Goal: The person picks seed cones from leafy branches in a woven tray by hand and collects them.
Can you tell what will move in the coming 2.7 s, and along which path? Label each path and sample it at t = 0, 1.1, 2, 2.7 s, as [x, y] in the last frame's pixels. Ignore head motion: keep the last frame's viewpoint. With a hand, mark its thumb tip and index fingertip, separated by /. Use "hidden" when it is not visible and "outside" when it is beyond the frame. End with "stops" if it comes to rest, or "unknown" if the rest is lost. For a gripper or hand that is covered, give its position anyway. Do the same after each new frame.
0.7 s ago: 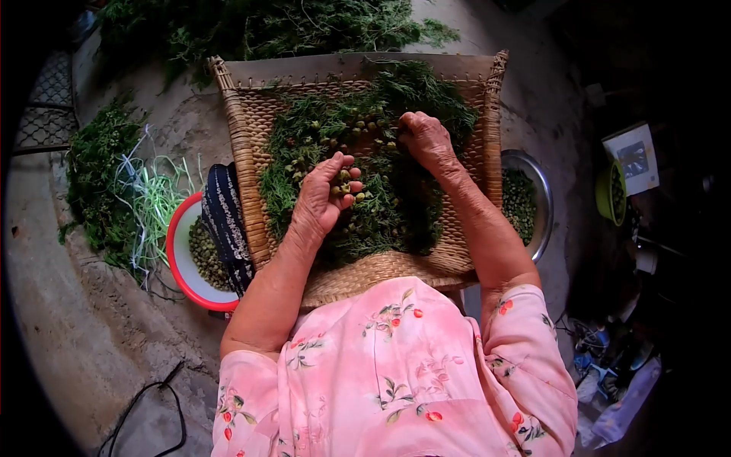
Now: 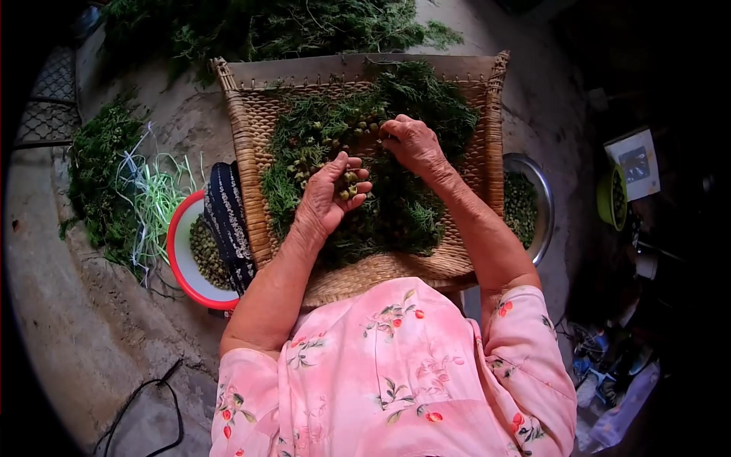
right hand: [381, 145]/[382, 134] [404, 132]/[395, 123] [405, 153]/[398, 139] [379, 154]/[372, 142]

